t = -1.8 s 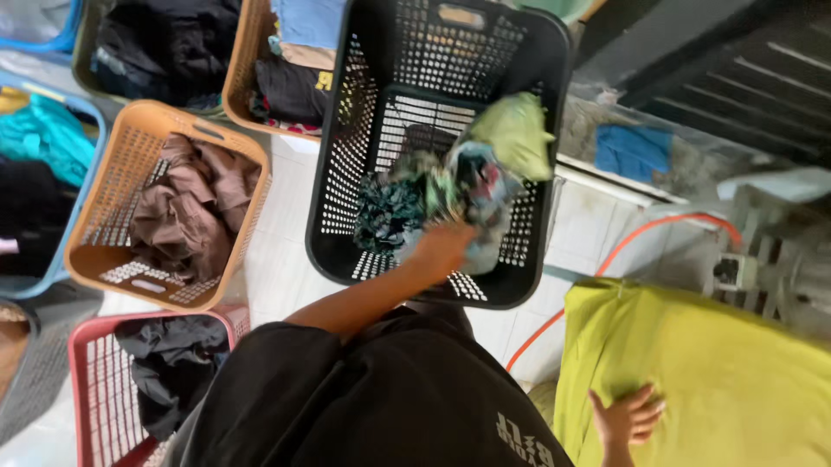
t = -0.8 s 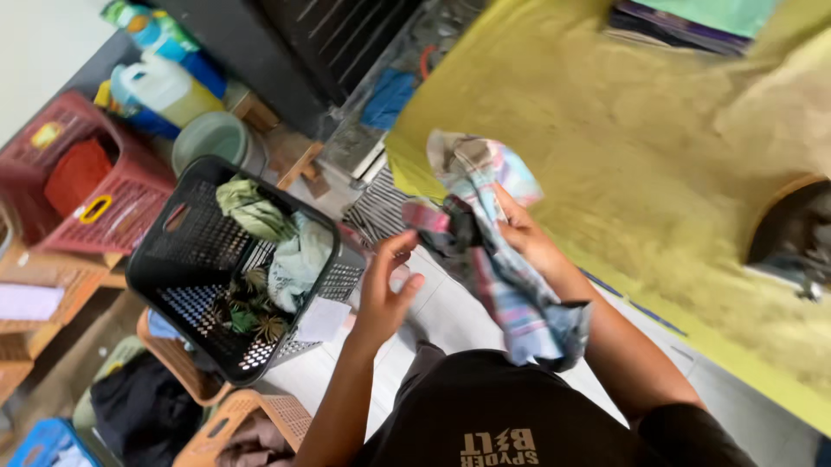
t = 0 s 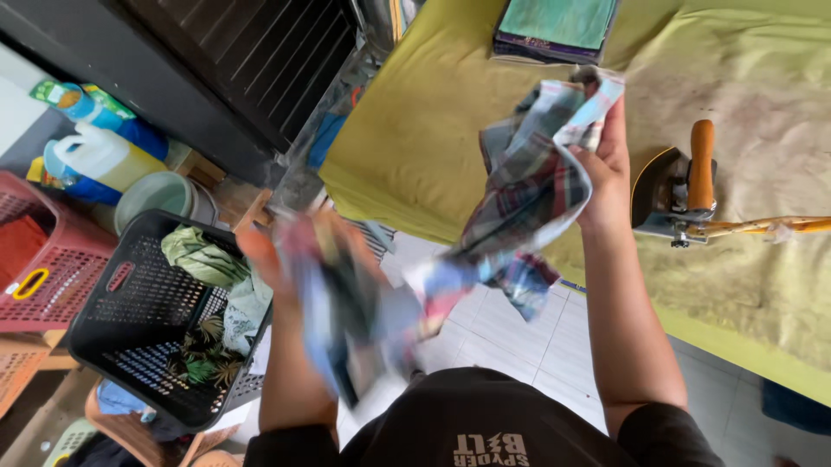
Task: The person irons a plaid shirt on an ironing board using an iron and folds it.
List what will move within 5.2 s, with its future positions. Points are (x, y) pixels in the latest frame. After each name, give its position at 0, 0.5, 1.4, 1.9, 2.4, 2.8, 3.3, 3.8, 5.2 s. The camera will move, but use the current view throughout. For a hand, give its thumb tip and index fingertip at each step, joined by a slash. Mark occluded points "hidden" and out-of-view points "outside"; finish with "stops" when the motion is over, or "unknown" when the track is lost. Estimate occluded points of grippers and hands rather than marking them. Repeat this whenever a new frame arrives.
plaid shirt: (467, 246) (453, 220) (433, 294) (463, 260) (384, 192) (339, 232) (374, 219) (390, 167) (434, 161)
left hand: (312, 189)/(338, 168) (426, 241)/(426, 196) (415, 226)/(389, 202) (446, 188)/(449, 156) (355, 206)/(337, 156) (239, 255)/(217, 216) (252, 290)/(186, 244) (350, 102)/(287, 45) (552, 144)/(547, 145)
right hand: (570, 149)/(616, 97) (465, 154)/(451, 108) (424, 277)/(441, 270) (514, 234)/(506, 230) (472, 199)/(492, 178) (466, 137)/(477, 133) (608, 83)/(618, 86) (631, 122)/(631, 145) (568, 209)/(575, 211)

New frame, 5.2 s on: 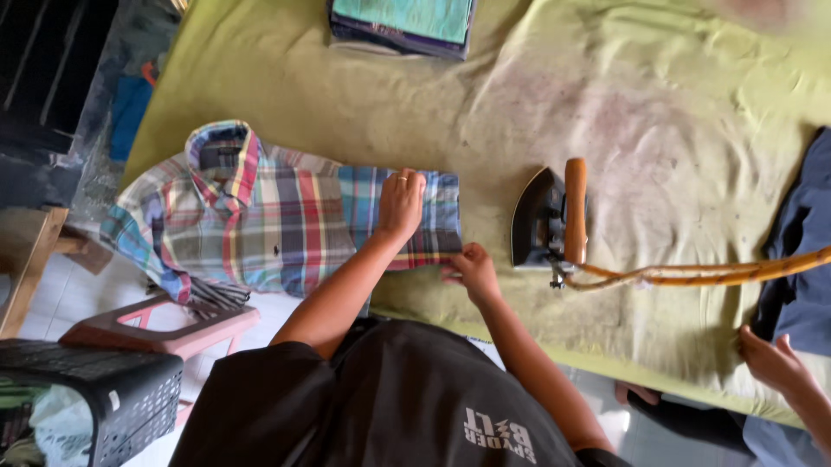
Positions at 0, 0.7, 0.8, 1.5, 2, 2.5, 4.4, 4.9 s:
plaid shirt: (279, 223) (270, 218) (268, 218) (264, 223) (260, 234) (283, 222) (321, 342) (383, 230)
iron with wooden handle: (552, 221) (552, 221) (552, 221) (527, 216) (400, 212) (409, 226) (605, 259) (615, 255)
left hand: (424, 184)/(419, 187) (442, 189)/(445, 180) (440, 180)/(448, 164) (337, 178)/(339, 157) (321, 163)/(311, 163) (318, 160)/(315, 160) (336, 255)/(325, 272) unknown
right hand: (451, 254)/(458, 254) (445, 263)/(448, 266) (448, 261)/(448, 268) (530, 212)/(549, 169) (397, 214)/(399, 177) (409, 228)/(408, 198) (587, 247)/(630, 240) (694, 245)/(689, 203)

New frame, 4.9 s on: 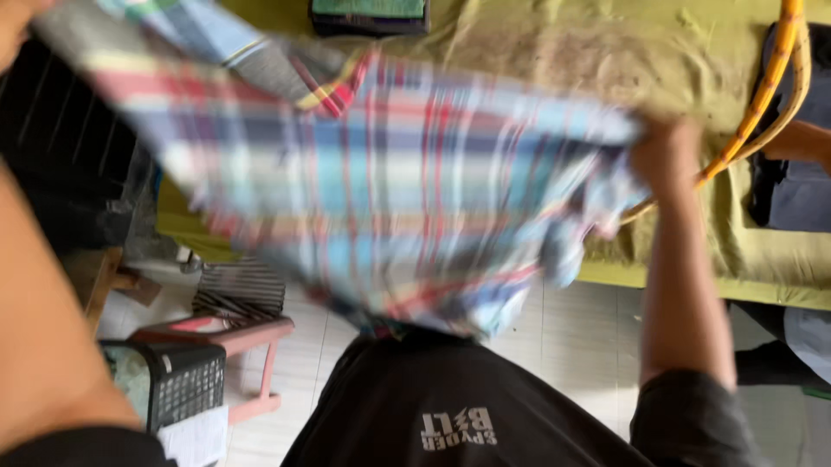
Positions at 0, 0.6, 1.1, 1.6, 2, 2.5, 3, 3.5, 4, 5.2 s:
plaid shirt: (383, 182) (316, 133) (383, 210) (375, 196) (378, 188) (371, 184) (359, 190) (349, 190) (336, 186) (345, 199)
iron with wooden handle: (601, 174) (611, 167) (611, 167) (611, 167) (611, 167) (611, 167) (524, 124) (374, 83) (359, 78) (351, 101)
right hand: (659, 131)/(642, 92) (642, 253)/(614, 225) (524, 350)/(512, 338) (537, 207)/(536, 199) (520, 171)/(534, 163) (574, 171)/(575, 161) (513, 92)/(536, 57) (358, 67)/(350, 39) (349, 67)/(339, 42) (346, 87)/(338, 66)

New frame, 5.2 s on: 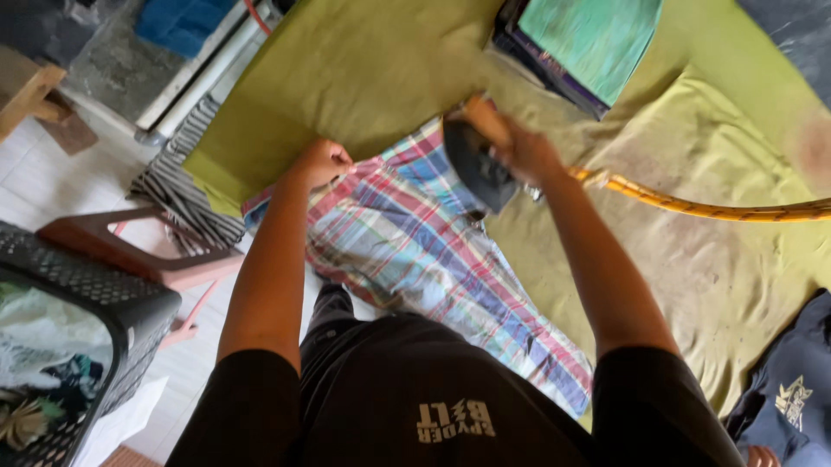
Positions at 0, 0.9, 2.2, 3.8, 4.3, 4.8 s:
plaid shirt: (415, 246) (445, 271) (523, 174) (492, 251) (525, 294) (708, 44)
iron with wooden handle: (483, 156) (664, 310) (667, 316) stops
left hand: (353, 172)/(353, 168) (451, 188)/(438, 193) (426, 20)/outside (226, 128)/(256, 125) outside unknown
right hand: (496, 151)/(500, 120) (694, 307)/(741, 311) (734, 178)/(784, 163) (770, 456)/(768, 446) (820, 406)/(813, 405) outside

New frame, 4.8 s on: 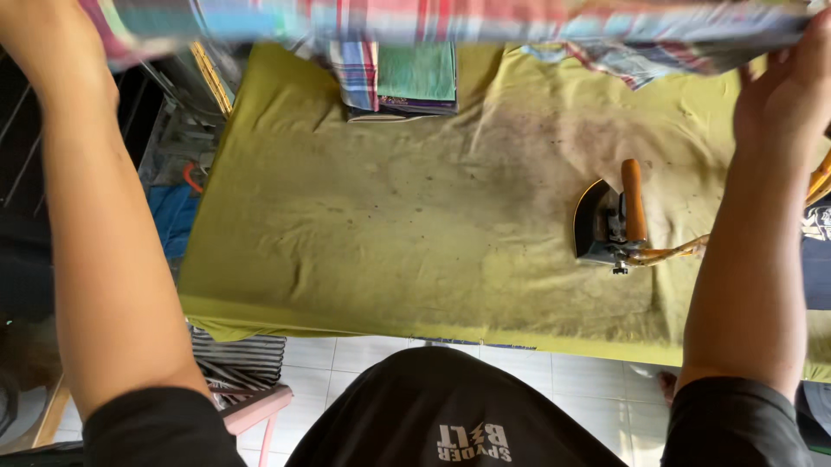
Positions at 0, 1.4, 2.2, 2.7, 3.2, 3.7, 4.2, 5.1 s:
plaid shirt: (428, 26) (386, 247) (403, 240) (397, 239) (402, 251) stops
right hand: (814, 23)/(797, 15) (574, 343)/(576, 340) (563, 241)/(558, 229) (572, 240)/(576, 224) (532, 156)/(535, 158) (543, 195)/(558, 194) (556, 238)/(569, 221) (577, 316)/(577, 306)

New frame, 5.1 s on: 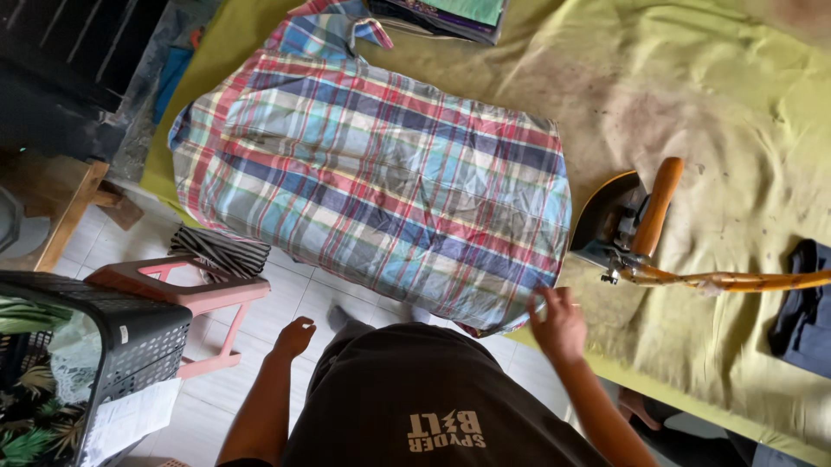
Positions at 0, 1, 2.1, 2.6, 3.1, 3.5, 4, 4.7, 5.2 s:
plaid shirt: (377, 182) (375, 189) (338, 151) (341, 151) (350, 157) (345, 163) (347, 154) stops
left hand: (318, 324)/(315, 319) (272, 281)/(250, 272) (167, 96)/(159, 92) (258, 154)/(251, 142) (252, 151)/(247, 143) (236, 126)/(238, 131) (278, 149)/(273, 131) (331, 179)/(327, 163) (345, 175)/(342, 142)
right hand: (530, 309)/(534, 299) (505, 194)/(518, 162) (567, 194)/(568, 196) (496, 208)/(494, 202) (553, 237)/(560, 243) (566, 240)/(565, 241) (501, 232)/(507, 204) (451, 219)/(461, 190) (478, 192)/(504, 167)

